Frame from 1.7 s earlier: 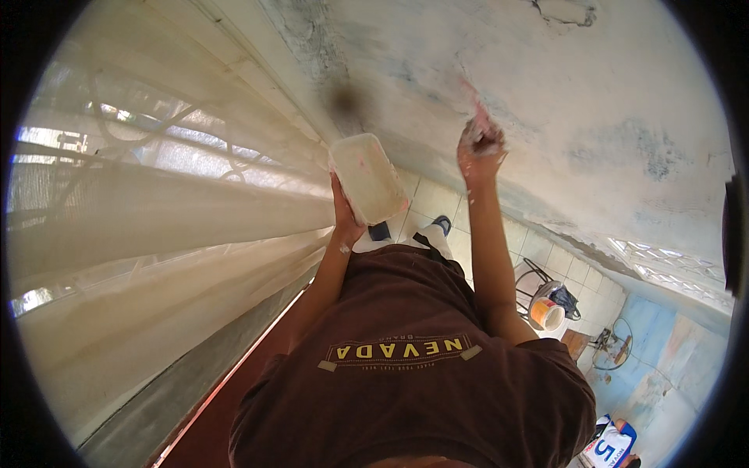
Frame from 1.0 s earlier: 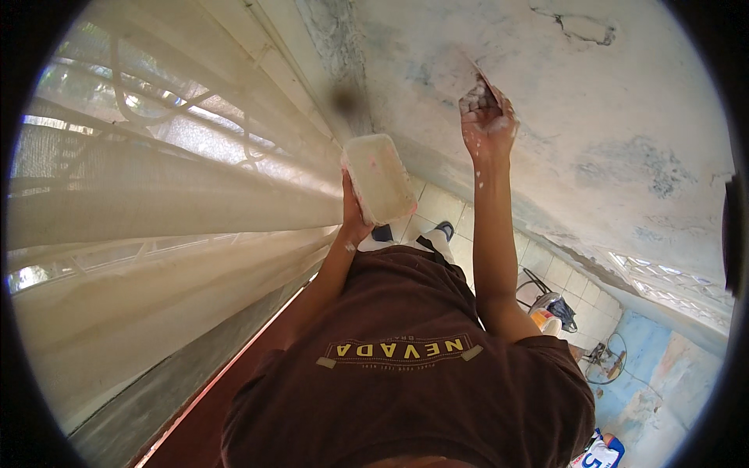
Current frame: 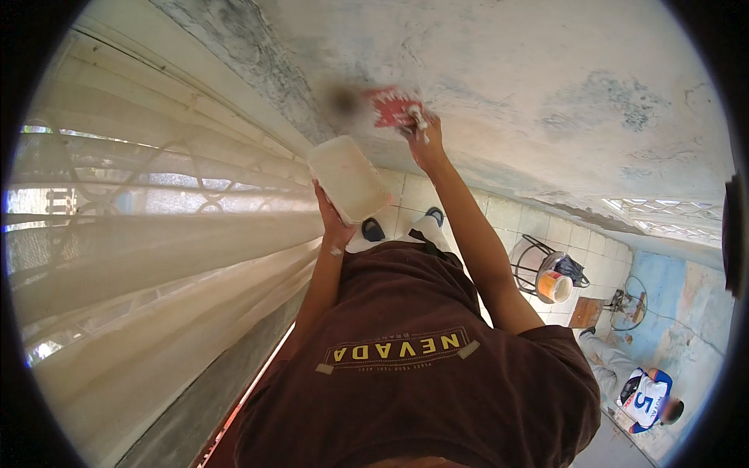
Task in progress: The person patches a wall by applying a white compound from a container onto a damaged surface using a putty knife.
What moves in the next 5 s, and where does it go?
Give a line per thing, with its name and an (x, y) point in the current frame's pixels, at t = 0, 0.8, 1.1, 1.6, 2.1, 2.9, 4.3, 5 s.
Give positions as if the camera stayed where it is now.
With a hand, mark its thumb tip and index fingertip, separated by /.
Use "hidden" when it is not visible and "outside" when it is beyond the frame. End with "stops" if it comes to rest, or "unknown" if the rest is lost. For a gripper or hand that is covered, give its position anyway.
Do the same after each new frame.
white plastic tub of compound: (349, 180) (393, 182) (425, 194) (437, 205) (432, 213) (450, 209) (472, 228) (415, 226)
red putty knife: (392, 108) (476, 146) (474, 178) (456, 208) (457, 214) (469, 213) (516, 213) (475, 188)
left hand: (315, 183)/(340, 167) (359, 183)/(386, 161) (396, 186)/(419, 167) (409, 213)/(434, 192) (408, 222)/(428, 196) (427, 220)/(445, 194) (449, 220)/(471, 203) (384, 232)/(407, 209)
right hand: (412, 110)/(402, 111) (498, 153)/(489, 134) (490, 183)/(490, 173) (464, 213)/(461, 196) (463, 215)/(458, 203) (472, 215)/(472, 206) (526, 218)/(524, 209) (497, 188)/(486, 179)

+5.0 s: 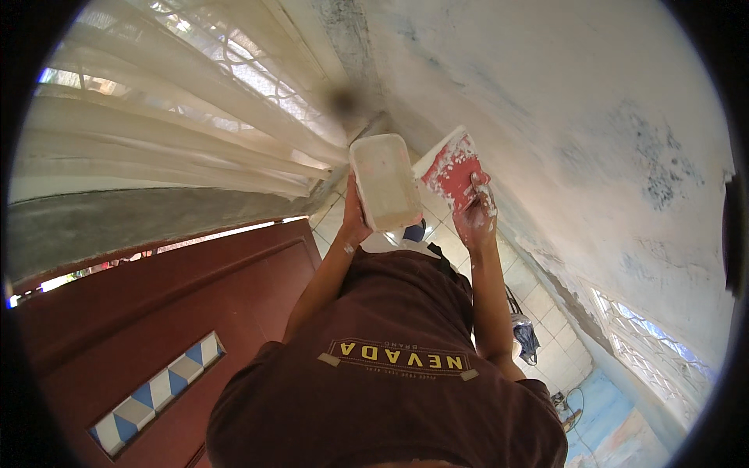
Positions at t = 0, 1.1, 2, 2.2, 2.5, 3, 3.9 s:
white plastic tub of compound: (385, 183) (335, 133) (333, 131) (339, 126) stops
red putty knife: (454, 170) (421, 50) (415, 69) (402, 68) (450, 61) (408, 45) (443, 53)
left hand: (352, 170)/(387, 165) (308, 113)/(340, 115) (303, 115)/(333, 116) (313, 108)/(345, 111) stops
right hand: (476, 181)/(471, 168) (430, 53)/(420, 43) (427, 70)/(419, 60) (407, 69)/(401, 60) (457, 76)/(452, 64) (415, 47)/(410, 40) (452, 70)/(446, 64)

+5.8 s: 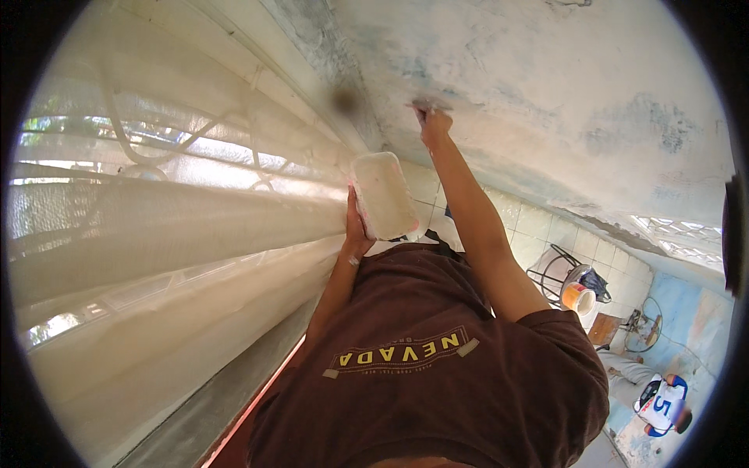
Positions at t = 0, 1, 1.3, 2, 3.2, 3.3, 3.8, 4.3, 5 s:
white plastic tub of compound: (384, 195) (386, 198) (392, 189) (407, 175) (404, 180) (401, 190) (388, 219) (393, 210) (394, 202)
red putty knife: (426, 108) (484, 88) (457, 148) (413, 186) (449, 151) (445, 151) (422, 86) (416, 128) (409, 129)
left hand: (353, 187)/(380, 179) (353, 190)/(378, 181) (359, 181)/(388, 173) (370, 175)/(409, 165) (369, 178)/(395, 165) (367, 189)/(391, 175) (356, 221)/(375, 203) (362, 212)/(382, 197) (362, 203)/(382, 190)
right hand: (428, 105)/(425, 106) (477, 97)/(473, 89) (471, 164)/(470, 148) (428, 184)/(429, 177) (475, 155)/(460, 146) (468, 159)/(454, 151) (434, 87)/(423, 81) (420, 128)/(416, 126) (410, 123)/(399, 117)

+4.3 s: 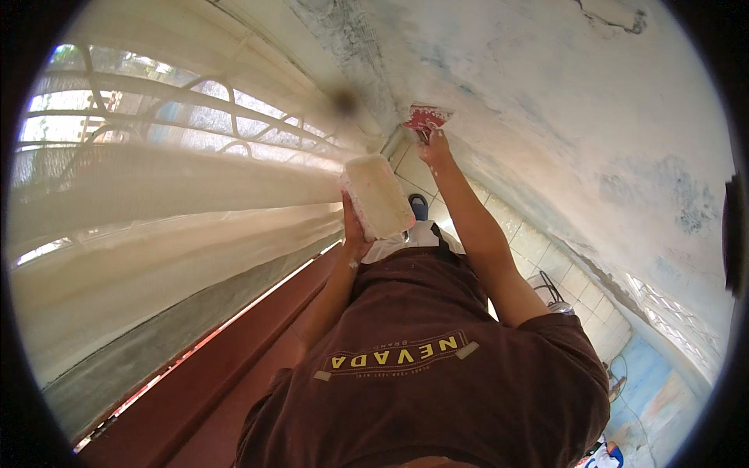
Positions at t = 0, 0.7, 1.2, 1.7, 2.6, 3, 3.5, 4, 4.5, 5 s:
white plastic tub of compound: (377, 197) (380, 188) (375, 185) (378, 181) (385, 174) (394, 175) (386, 171) (381, 169) (377, 172) (377, 174)
red putty knife: (426, 119) (416, 118) (477, 134) (440, 83) (442, 89) (521, 167) (434, 88) (482, 147) (430, 89) (474, 135)
left hand: (344, 191)/(370, 181) (346, 182)/(372, 173) (343, 181)/(367, 170) (345, 176)/(372, 165) (350, 165)/(379, 157) (361, 165)/(390, 159) (352, 160)/(381, 152) (348, 159)/(377, 152) stops
right hand: (430, 120)/(427, 117) (420, 113)/(410, 104) (480, 129)/(478, 119) (454, 93)/(449, 85) (442, 103)/(440, 97) (526, 175)/(521, 167) (440, 93)/(436, 82) (489, 155)/(482, 140) (439, 91)/(434, 83) (477, 132)/(481, 128)

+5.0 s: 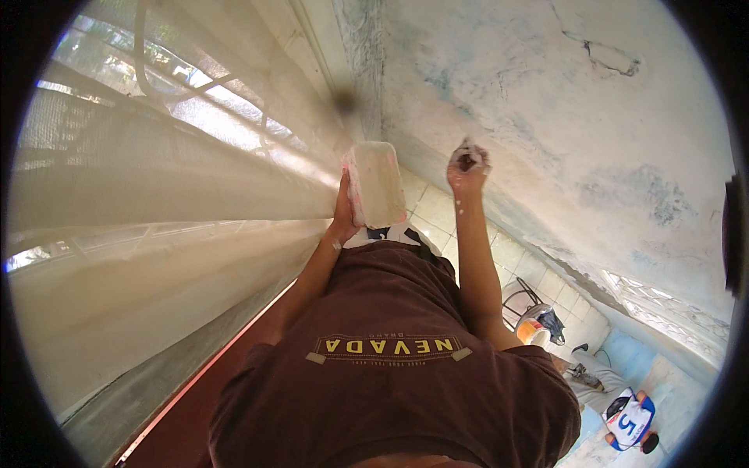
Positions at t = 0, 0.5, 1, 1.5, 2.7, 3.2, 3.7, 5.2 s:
white plastic tub of compound: (377, 185) (378, 186) (379, 186) (382, 183) (384, 175) (380, 179) (378, 181) (391, 176)
red putty knife: (468, 150) (443, 104) (445, 148) (461, 97) (425, 124) (446, 122) (439, 96) (418, 177)
left hand: (345, 170)/(374, 165) (350, 168)/(382, 166) (350, 171)/(378, 167) (354, 168)/(383, 165) (355, 162)/(384, 159) (348, 166)/(375, 161) (348, 167)/(376, 163) (366, 161)/(400, 156)
right hand: (471, 146)/(475, 144) (453, 111)/(451, 105) (454, 146)/(453, 141) (472, 109)/(470, 100) (431, 125)/(424, 119) (462, 137)/(453, 128) (446, 96)/(441, 90) (432, 170)/(437, 161)

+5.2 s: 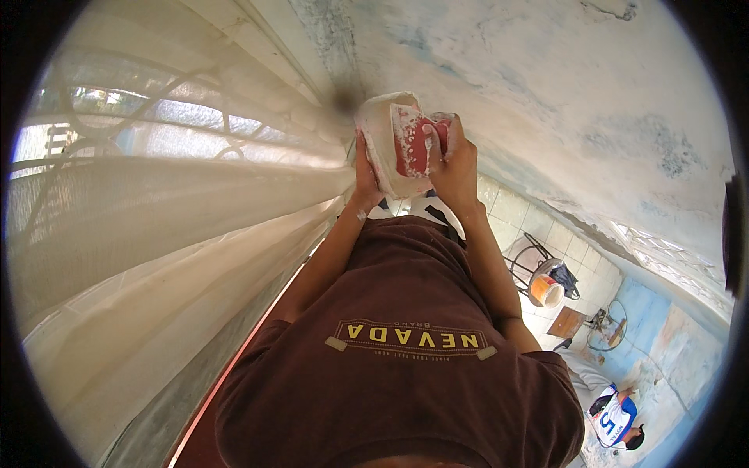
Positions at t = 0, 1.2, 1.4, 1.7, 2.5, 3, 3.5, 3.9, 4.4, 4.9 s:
white plastic tub of compound: (386, 145) (370, 152) (373, 153) (378, 155) (374, 158) (375, 158) (376, 161) (377, 163) (377, 161) (383, 161)
red putty knife: (417, 142) (478, 82) (436, 101) (419, 71) (393, 43) (416, 93) (464, 118) (454, 76) (408, 94) (480, 139)
left hand: (358, 133)/(393, 123) (334, 145)/(362, 135) (337, 144)/(364, 135) (344, 143)/(374, 134) (340, 150)/(366, 141) (341, 148)/(369, 140) (342, 150)/(371, 144) (342, 151)/(370, 145) (343, 151)/(370, 145) (349, 149)/(376, 145)
right hand: (431, 132)/(435, 123) (484, 85)/(478, 72) (445, 97)/(443, 97) (432, 76)/(429, 74) (395, 40)/(392, 37) (421, 88)/(420, 86) (472, 115)/(472, 116) (462, 78)/(456, 68) (422, 95)/(408, 92) (484, 136)/(482, 132)

